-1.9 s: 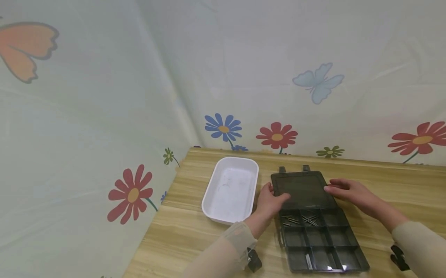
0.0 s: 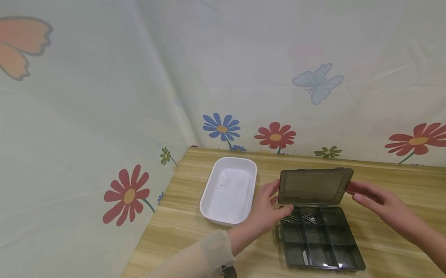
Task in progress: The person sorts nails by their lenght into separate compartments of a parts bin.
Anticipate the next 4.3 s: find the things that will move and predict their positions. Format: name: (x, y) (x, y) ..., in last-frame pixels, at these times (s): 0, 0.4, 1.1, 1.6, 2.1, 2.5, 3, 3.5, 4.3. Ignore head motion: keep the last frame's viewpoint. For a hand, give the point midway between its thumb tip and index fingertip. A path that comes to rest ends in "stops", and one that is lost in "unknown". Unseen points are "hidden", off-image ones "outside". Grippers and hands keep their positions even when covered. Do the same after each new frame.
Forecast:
dark translucent parts bin lid: (314, 186) (319, 195) (322, 217) (322, 229) (320, 234) (320, 234) (320, 234) (319, 235) hidden
left hand: (281, 190) (282, 205) (284, 225) (285, 240) (283, 247) (293, 245) (304, 255) (303, 255) unknown
right hand: (343, 188) (352, 198) (355, 224) (351, 242) (348, 251) (335, 247) (329, 251) (329, 251) unknown

